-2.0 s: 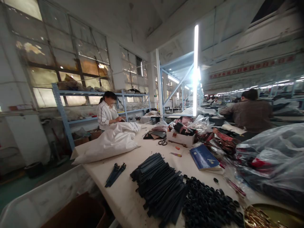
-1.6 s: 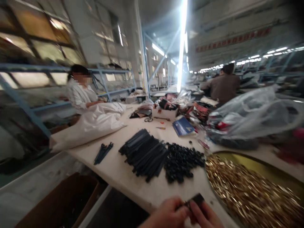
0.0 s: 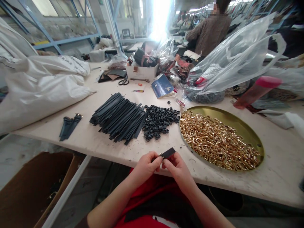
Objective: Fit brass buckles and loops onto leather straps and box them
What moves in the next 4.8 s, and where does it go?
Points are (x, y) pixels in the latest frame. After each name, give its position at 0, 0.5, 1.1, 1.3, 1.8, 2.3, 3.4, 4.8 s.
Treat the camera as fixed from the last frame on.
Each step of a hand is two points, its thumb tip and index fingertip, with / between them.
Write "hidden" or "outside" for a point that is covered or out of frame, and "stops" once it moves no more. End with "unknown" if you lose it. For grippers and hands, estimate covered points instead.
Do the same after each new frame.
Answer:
black leather strap: (167, 153) (167, 161) (164, 154) (163, 154) (164, 154) (164, 156) (159, 153) (161, 157)
left hand: (162, 158)/(160, 164) (161, 161)/(160, 166) (163, 158)/(157, 165) (161, 159)/(158, 165) (162, 157)/(158, 163) (160, 160)/(157, 166) (159, 155)/(160, 151) (161, 159)/(163, 154)
right hand: (163, 158)/(164, 157) (163, 161)/(163, 163) (160, 155)/(164, 159) (161, 154)/(163, 158) (165, 154)/(165, 156) (164, 158)/(166, 159) (164, 138)/(165, 142) (164, 154)/(164, 156)

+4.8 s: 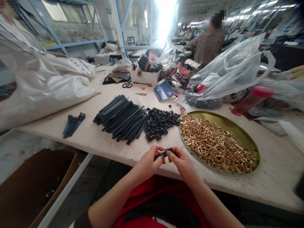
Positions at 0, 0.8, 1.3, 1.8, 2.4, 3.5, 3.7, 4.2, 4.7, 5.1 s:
black leather strap: (165, 153) (162, 159) (166, 167) (168, 170) (154, 157) (153, 154) stops
black leather strap: hidden hidden hidden hidden hidden (154, 149) (138, 137) (144, 144) (137, 161) (139, 168)
left hand: (163, 157)/(165, 153) (162, 165)/(163, 165) (168, 174)/(173, 167) (168, 177)/(173, 167) (145, 129)/(144, 130) (150, 153)/(153, 151) (135, 149)/(136, 142) (136, 156)/(142, 148) (144, 147)/(147, 148) (147, 152)/(150, 151)
right hand: (166, 152)/(166, 154) (169, 154)/(171, 160) (168, 167)/(168, 168) (170, 170)/(164, 163) (168, 148)/(166, 145) (160, 141)/(158, 141) (150, 137)/(148, 131) (154, 132)/(153, 129) (156, 132)/(156, 134) (156, 138)/(157, 137)

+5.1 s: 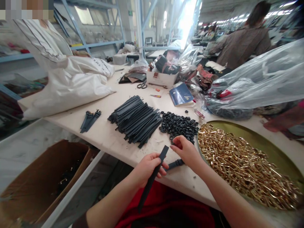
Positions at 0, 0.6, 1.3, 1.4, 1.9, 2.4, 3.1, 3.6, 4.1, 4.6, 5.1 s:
black leather strap: (152, 177) (179, 167) (180, 161) (180, 160) (186, 150) (184, 157) (176, 163) (179, 166) (181, 165) (179, 168) (171, 155)
brass buckle: hidden hidden hidden hidden (192, 156) (190, 165) (185, 160) (176, 165) (175, 167) (170, 165) hidden
left hand: (162, 161)/(166, 160) (179, 173)/(179, 179) (176, 163)/(178, 164) (177, 161)/(177, 163) (193, 157)/(189, 160) (185, 167)/(182, 169) (174, 167)/(174, 175) (178, 174)/(176, 174) (179, 170)/(175, 174) (176, 170)/(168, 171) (169, 156)/(168, 160)
right hand: (172, 145)/(173, 145) (184, 168)/(184, 166) (204, 139)/(205, 143) (205, 139)/(206, 144) (194, 157)/(191, 159) (194, 168)/(193, 149) (187, 161)/(188, 156) (180, 166)/(179, 165) (180, 168)/(178, 170) (172, 170)/(173, 173) (185, 145)/(185, 147)

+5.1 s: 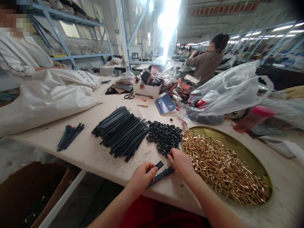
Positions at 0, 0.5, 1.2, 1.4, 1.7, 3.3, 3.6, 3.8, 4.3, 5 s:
black leather strap: (157, 167) (171, 169) (167, 179) (163, 175) (167, 181) (167, 189) (166, 182) (164, 178) (162, 170) (159, 170)
left hand: (156, 168)/(155, 173) (173, 171)/(172, 177) (166, 182)/(162, 175) (163, 183)/(159, 179) (168, 193)/(171, 188) (167, 202)/(170, 197) unknown
right hand: (171, 154)/(172, 156) (178, 169)/(176, 166) unknown

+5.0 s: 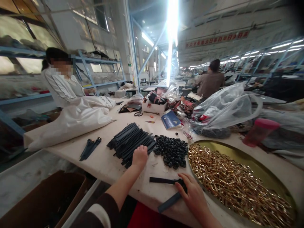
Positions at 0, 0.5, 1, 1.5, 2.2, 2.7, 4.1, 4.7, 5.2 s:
black leather strap: (166, 181) (163, 175) stops
black leather strap: hidden (158, 200) (159, 198) (174, 176) (174, 187) (177, 192) (165, 191) (165, 194) (171, 184)
brass buckle: hidden hidden hidden hidden hidden hidden (177, 178) (176, 183) (177, 190)
left hand: (146, 153)/(147, 153) (168, 186)/(171, 188) (166, 186)/(170, 181) (172, 178)/(176, 184) (169, 190)/(168, 198) (174, 193)/(176, 190) (176, 178)/(174, 183) (176, 182)/(174, 190) (175, 189)/(178, 190)
right hand: (179, 183)/(178, 174) (178, 168)/(175, 169) (177, 164)/(174, 164) (182, 169)/(180, 167) (178, 184)/(176, 179) (178, 194)/(176, 179) (177, 184)/(178, 193) (177, 188)/(176, 197) (176, 194)/(178, 192)

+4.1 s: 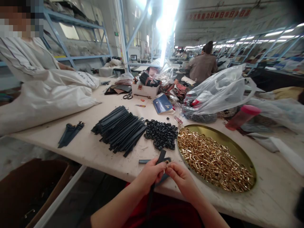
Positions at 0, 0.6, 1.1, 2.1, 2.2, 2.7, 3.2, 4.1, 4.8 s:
black leather strap: (155, 175) (155, 178) (161, 169) (167, 177) (167, 176) (167, 179) (156, 163) (162, 163) (162, 170)
brass buckle: (168, 163) (166, 168) (167, 173) (163, 180) (162, 179) (160, 178) hidden hidden hidden
left hand: (167, 163)/(165, 167) (167, 167)/(164, 174) (166, 173)/(167, 173) (165, 181)/(164, 188) (165, 180)/(163, 186) (166, 183)/(160, 188) (157, 163)/(158, 166) (162, 165)/(162, 170) (163, 172)/(165, 170)
right hand: (168, 168)/(168, 176) (167, 172)/(166, 180) (166, 177)/(168, 175) (168, 176)/(166, 181) (168, 175)/(166, 180) (163, 179)/(165, 181) (169, 146)/(168, 148) (169, 158)/(170, 160) (167, 167)/(164, 164)

